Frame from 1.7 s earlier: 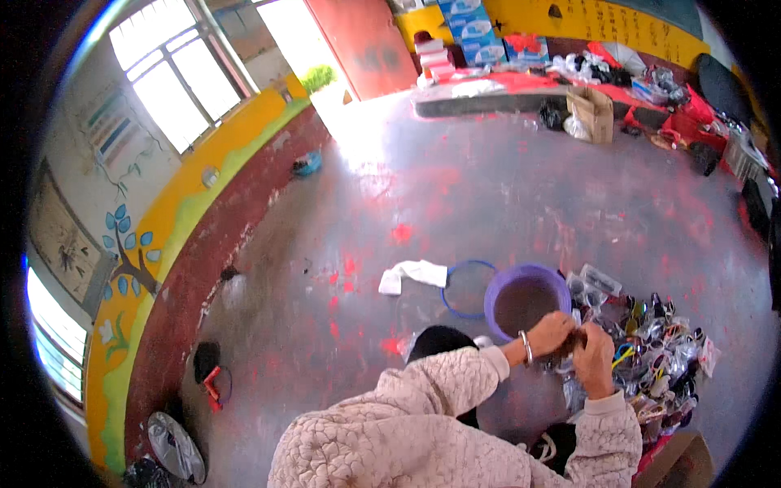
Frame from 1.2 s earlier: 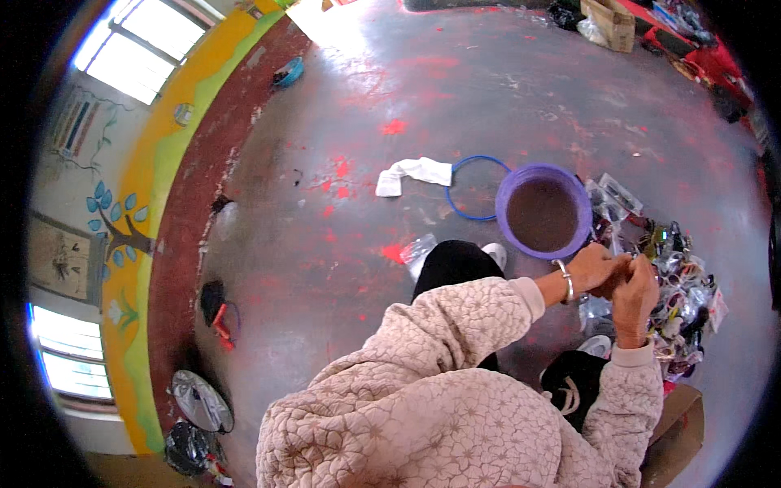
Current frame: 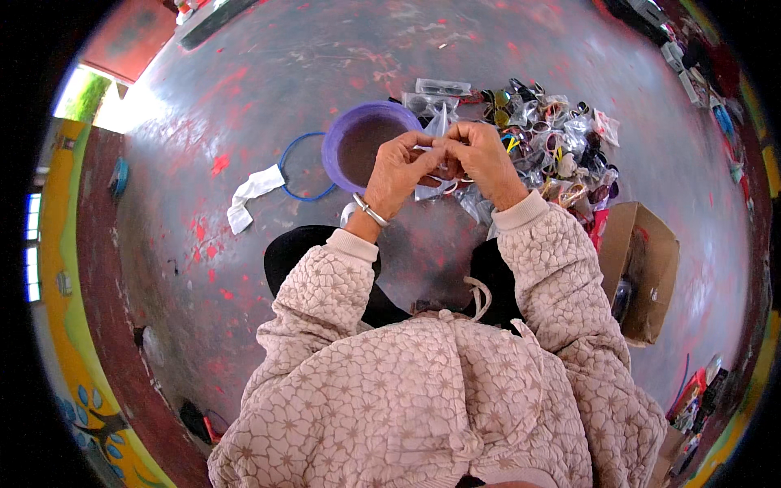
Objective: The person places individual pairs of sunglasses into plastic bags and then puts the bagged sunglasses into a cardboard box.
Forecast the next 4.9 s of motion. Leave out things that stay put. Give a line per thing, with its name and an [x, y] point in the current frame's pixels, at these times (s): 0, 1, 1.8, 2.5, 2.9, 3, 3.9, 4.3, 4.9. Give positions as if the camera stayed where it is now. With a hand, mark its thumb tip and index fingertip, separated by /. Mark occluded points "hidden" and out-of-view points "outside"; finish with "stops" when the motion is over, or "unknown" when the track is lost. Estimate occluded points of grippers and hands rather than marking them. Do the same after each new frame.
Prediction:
small clear plastic bag: [438, 137] [436, 143] [438, 151] [424, 143] [429, 136] [424, 153] [444, 150] [448, 157] [447, 162]
left hand: [437, 150]/[443, 147] [433, 152]/[437, 158] [433, 151]/[440, 159] [432, 146]/[440, 157] [418, 131]/[418, 128] [422, 132]/[418, 131] [428, 139]/[423, 142] [438, 141]/[444, 145] [443, 154]/[443, 159]

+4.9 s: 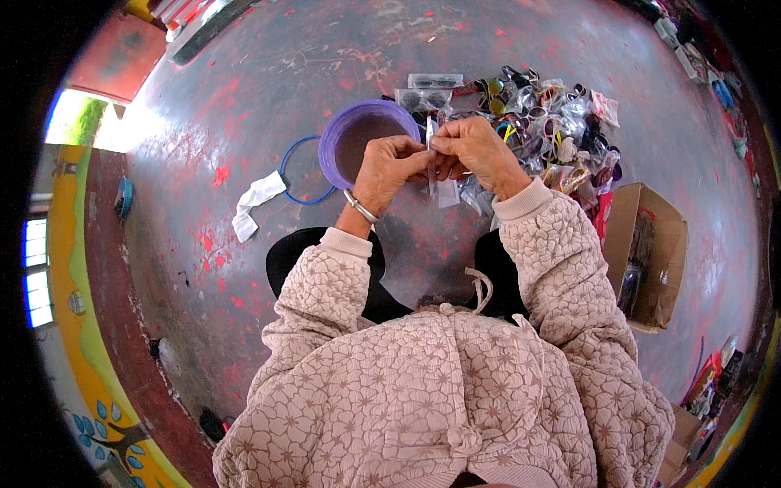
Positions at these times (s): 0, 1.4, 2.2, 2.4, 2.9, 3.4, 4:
small clear plastic bag: [434, 159] [438, 158] [447, 159] [441, 163] [434, 156] [434, 144] [419, 139]
left hand: [429, 151]/[430, 156] [423, 146]/[429, 155] [427, 157]/[427, 164] [427, 158]/[431, 162] [423, 148]/[424, 156] [432, 141]/[436, 161] [434, 163]/[435, 175]
right hand: [435, 142]/[433, 157] [436, 139]/[440, 149] [436, 148]/[441, 152] [433, 149]/[440, 157] [440, 140]/[449, 141] [441, 146]/[444, 147] [435, 155]/[441, 151]

